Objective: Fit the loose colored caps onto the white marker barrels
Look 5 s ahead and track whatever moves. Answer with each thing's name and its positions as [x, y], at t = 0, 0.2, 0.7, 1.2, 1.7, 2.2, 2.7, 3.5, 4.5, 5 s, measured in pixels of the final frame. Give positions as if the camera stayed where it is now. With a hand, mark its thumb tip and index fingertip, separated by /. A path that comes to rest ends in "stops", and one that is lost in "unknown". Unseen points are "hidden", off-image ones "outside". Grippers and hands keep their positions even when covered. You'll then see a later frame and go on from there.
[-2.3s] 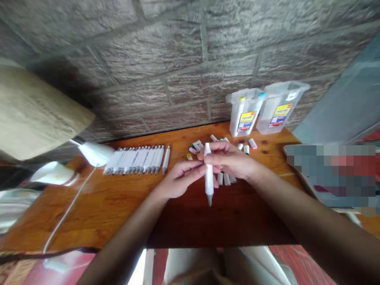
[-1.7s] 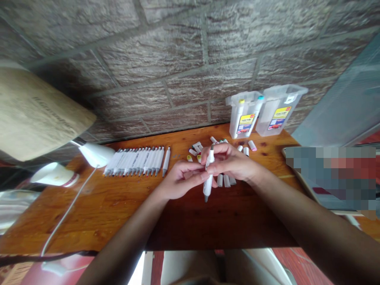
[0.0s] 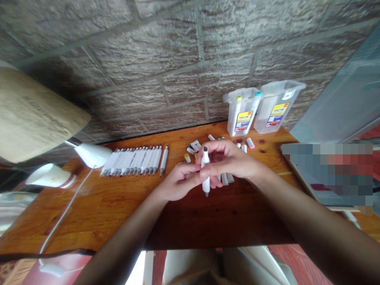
white dual-tip marker barrel: [205, 171] [204, 170] [206, 163] [172, 144] [205, 169] [205, 173] [204, 172] [204, 173] [228, 136] [217, 143]
left hand: [212, 175]/[219, 186] [209, 173]/[219, 185] [200, 164]/[200, 147] [181, 148]/[180, 138] [206, 172]/[218, 169] [206, 179]/[217, 176] [205, 177]/[219, 176] [206, 176]/[222, 174] [192, 152]/[193, 151] [195, 151]/[197, 151]
right hand: [202, 176]/[200, 168] [202, 171]/[196, 165] [202, 140]/[201, 149] [192, 153]/[195, 178] [204, 160]/[196, 152] [204, 176]/[203, 165] [200, 177]/[204, 166] [199, 178]/[205, 167] [228, 116]/[224, 121] [213, 131]/[214, 130]

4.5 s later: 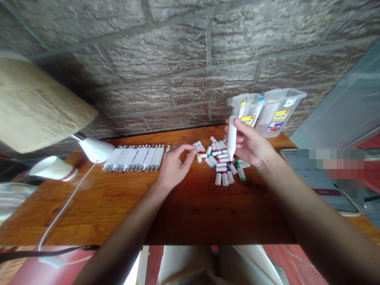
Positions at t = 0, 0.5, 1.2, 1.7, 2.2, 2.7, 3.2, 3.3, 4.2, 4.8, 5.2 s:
white dual-tip marker barrel: [232, 138] [220, 144] [205, 153] [195, 146] [185, 140] [186, 140] [186, 141] [186, 141] [185, 140] [203, 156] [210, 151]
white cap with ochre end: hidden hidden hidden [217, 157] [201, 167] [198, 173] [198, 173] [198, 173] [198, 173] [198, 173] [199, 171]
white cap with ochre end: hidden hidden hidden hidden hidden hidden [227, 155] [227, 155] [204, 168] stops
left hand: [195, 152]/[196, 151] [199, 151]/[200, 151] [210, 161]/[208, 152] [199, 152]/[200, 147] [189, 146]/[189, 140] [190, 146]/[189, 141] [190, 146]/[189, 141] [190, 146]/[189, 141] [190, 146]/[188, 141] [208, 163]/[208, 155] [201, 174]/[201, 169]
right hand: [232, 119]/[228, 124] [217, 132]/[218, 132] [210, 149]/[207, 145] [220, 156]/[217, 157] [205, 166]/[199, 163] [226, 152]/[224, 155] [228, 158]/[227, 157] [227, 157]/[227, 156] [208, 172]/[199, 167] [201, 149]/[199, 153] [207, 144]/[205, 148]

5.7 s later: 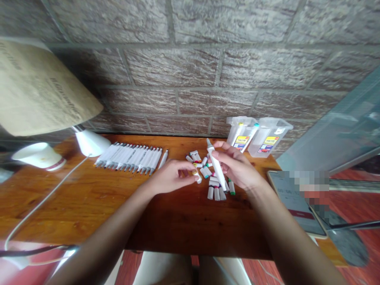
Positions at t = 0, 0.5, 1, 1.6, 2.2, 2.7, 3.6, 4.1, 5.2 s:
white dual-tip marker barrel: [217, 165] [239, 141] [230, 152] [236, 152] [230, 149] [240, 152] [232, 154] stops
white cap with ochre end: [197, 177] [190, 158] [191, 156] [188, 157] [179, 150] [190, 157] stops
left hand: [199, 178]/[200, 177] [190, 154]/[191, 155] [189, 152]/[190, 157] [189, 151]/[187, 159] [181, 144]/[179, 151] [189, 156]/[188, 153] [191, 162]/[191, 151] [189, 159]/[189, 149] [188, 159]/[188, 148]
right hand: [212, 154]/[213, 150] [220, 153]/[213, 148] [206, 158]/[202, 155] [210, 155]/[209, 158] [209, 156]/[209, 159] [215, 151]/[212, 155] [207, 156]/[206, 156] [210, 154]/[207, 155] [211, 154]/[208, 155]

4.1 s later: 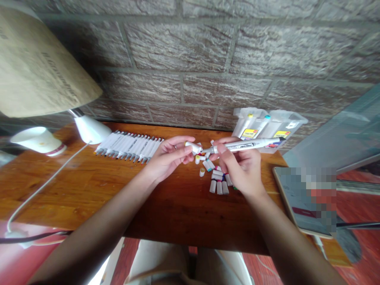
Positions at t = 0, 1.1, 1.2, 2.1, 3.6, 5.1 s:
white dual-tip marker barrel: [245, 145] [245, 144] [246, 145] [199, 168] [199, 166] [200, 173]
white cap with ochre end: [194, 148] [193, 147] [193, 148] [188, 139] [182, 138] [186, 142]
left hand: [193, 150]/[194, 139] [192, 149]/[192, 138] [193, 150]/[193, 139] [187, 137]/[190, 132] [180, 136]/[186, 127] [186, 139]/[188, 130]
right hand: [217, 145]/[213, 146] [218, 145]/[213, 147] [219, 145]/[214, 147] [192, 183]/[189, 176] [192, 182]/[191, 172] [188, 172]/[189, 176]

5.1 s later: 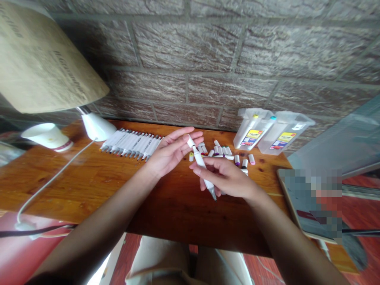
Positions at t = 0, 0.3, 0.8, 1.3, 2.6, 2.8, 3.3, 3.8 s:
white dual-tip marker barrel: [204, 172] [204, 171] [204, 172] [204, 171] [207, 172] [208, 171] [219, 157] [235, 140]
left hand: [191, 138]/[193, 129] [191, 137]/[193, 129] [190, 136]/[191, 128] [190, 136]/[191, 128] [188, 132]/[187, 128] [187, 132]/[186, 128] [187, 133]/[187, 131] [193, 136]/[190, 143]
right hand: [193, 170]/[193, 175] [193, 170]/[195, 176] [193, 171]/[195, 176] [194, 170]/[195, 176] [194, 166]/[203, 176] [195, 166]/[200, 174] [208, 150]/[213, 142] [220, 143]/[214, 143]

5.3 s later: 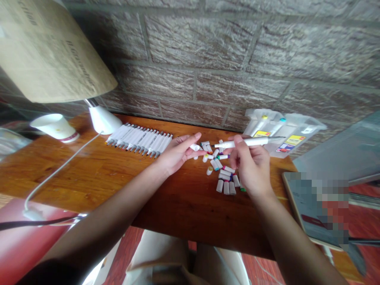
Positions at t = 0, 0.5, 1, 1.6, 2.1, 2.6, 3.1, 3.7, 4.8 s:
white dual-tip marker barrel: [248, 142] [246, 144] [238, 148] [234, 155] [247, 149] [249, 147] [244, 141] [237, 146] [234, 148]
white cap with ochre end: [195, 147] [197, 146] [199, 148] [199, 151] [198, 149] [196, 148] [197, 147] [200, 149] [203, 166]
left hand: [203, 134]/[192, 145] [204, 134]/[197, 144] [205, 135]/[199, 145] [208, 140]/[195, 152] [208, 136]/[189, 149] [207, 135]/[188, 149] [204, 133]/[197, 144] [206, 137]/[201, 147] [212, 161]/[201, 162]
right hand: [236, 136]/[227, 141] [234, 140]/[230, 140] [222, 144]/[218, 145] [214, 154]/[209, 150] [228, 144]/[223, 147] [228, 142]/[223, 147] [244, 130]/[236, 148] [219, 146]/[220, 139] [214, 156]/[211, 152]

